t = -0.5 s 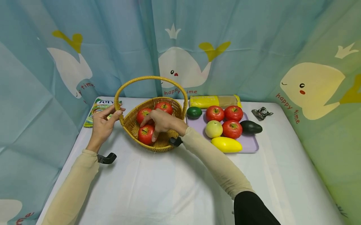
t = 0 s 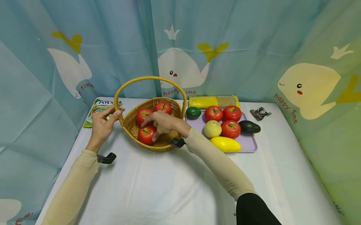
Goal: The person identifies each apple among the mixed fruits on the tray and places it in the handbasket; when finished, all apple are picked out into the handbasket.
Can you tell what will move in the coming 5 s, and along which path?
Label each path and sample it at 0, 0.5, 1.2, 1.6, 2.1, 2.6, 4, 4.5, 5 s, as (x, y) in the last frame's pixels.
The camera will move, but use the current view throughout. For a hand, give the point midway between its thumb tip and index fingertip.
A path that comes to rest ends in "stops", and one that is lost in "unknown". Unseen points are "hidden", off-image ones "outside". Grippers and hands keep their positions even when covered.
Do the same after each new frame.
red apple: (230, 129) (230, 129) (230, 129) (230, 129) (230, 129) (230, 129) (230, 128) (230, 126) (231, 120)
right hand: (153, 134) (165, 130) (208, 129) (227, 124) (237, 126) (236, 127) (233, 128) (235, 124) (236, 118)

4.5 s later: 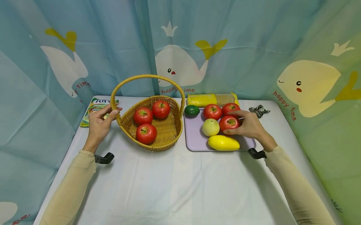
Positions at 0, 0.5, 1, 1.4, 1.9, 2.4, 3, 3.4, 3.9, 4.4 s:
red apple: (229, 124) (230, 119) (227, 117) (219, 119) (203, 121) (191, 124) (176, 125) (169, 123) (164, 119) (162, 118)
right hand: (234, 123) (235, 117) (232, 113) (224, 117) (208, 119) (194, 123) (178, 125) (170, 121) (167, 119) (165, 120)

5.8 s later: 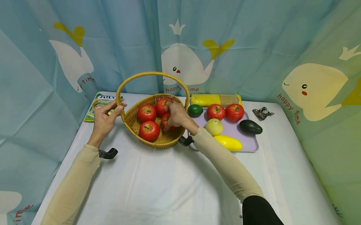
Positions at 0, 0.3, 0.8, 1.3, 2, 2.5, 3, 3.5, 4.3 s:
right hand: (172, 122) (172, 122) (172, 122) (172, 120) (212, 107) (235, 98) (241, 102) (243, 105) (240, 108)

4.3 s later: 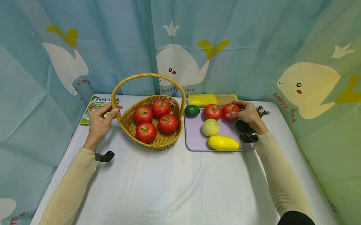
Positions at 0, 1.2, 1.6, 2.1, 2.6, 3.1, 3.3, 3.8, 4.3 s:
red apple: (231, 112) (232, 108) (232, 105) (221, 107) (207, 111) (197, 117) (193, 120) (177, 126) (167, 128)
right hand: (236, 108) (237, 105) (237, 102) (226, 104) (213, 109) (204, 115) (199, 118) (183, 125) (171, 127)

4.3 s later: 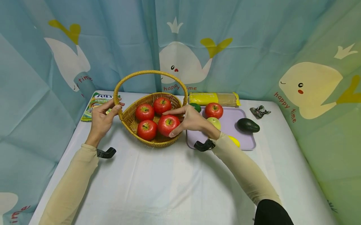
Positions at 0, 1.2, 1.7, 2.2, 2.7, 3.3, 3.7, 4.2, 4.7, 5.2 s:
red apple: (169, 126) (163, 130) stops
right hand: (173, 124) (168, 130) (168, 130) (170, 128) (187, 124) (213, 111) (221, 107) (225, 106) (224, 109) (221, 111)

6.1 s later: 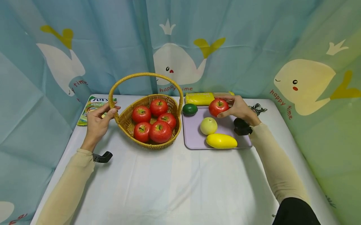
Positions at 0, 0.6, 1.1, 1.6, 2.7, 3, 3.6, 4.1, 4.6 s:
red apple: (218, 108) (217, 108) (216, 108) (212, 108) (197, 113) (194, 113) (185, 114) (174, 115) (165, 114)
right hand: (223, 106) (223, 106) (223, 106) (219, 107) (204, 111) (200, 112) (191, 112) (180, 112) (170, 112)

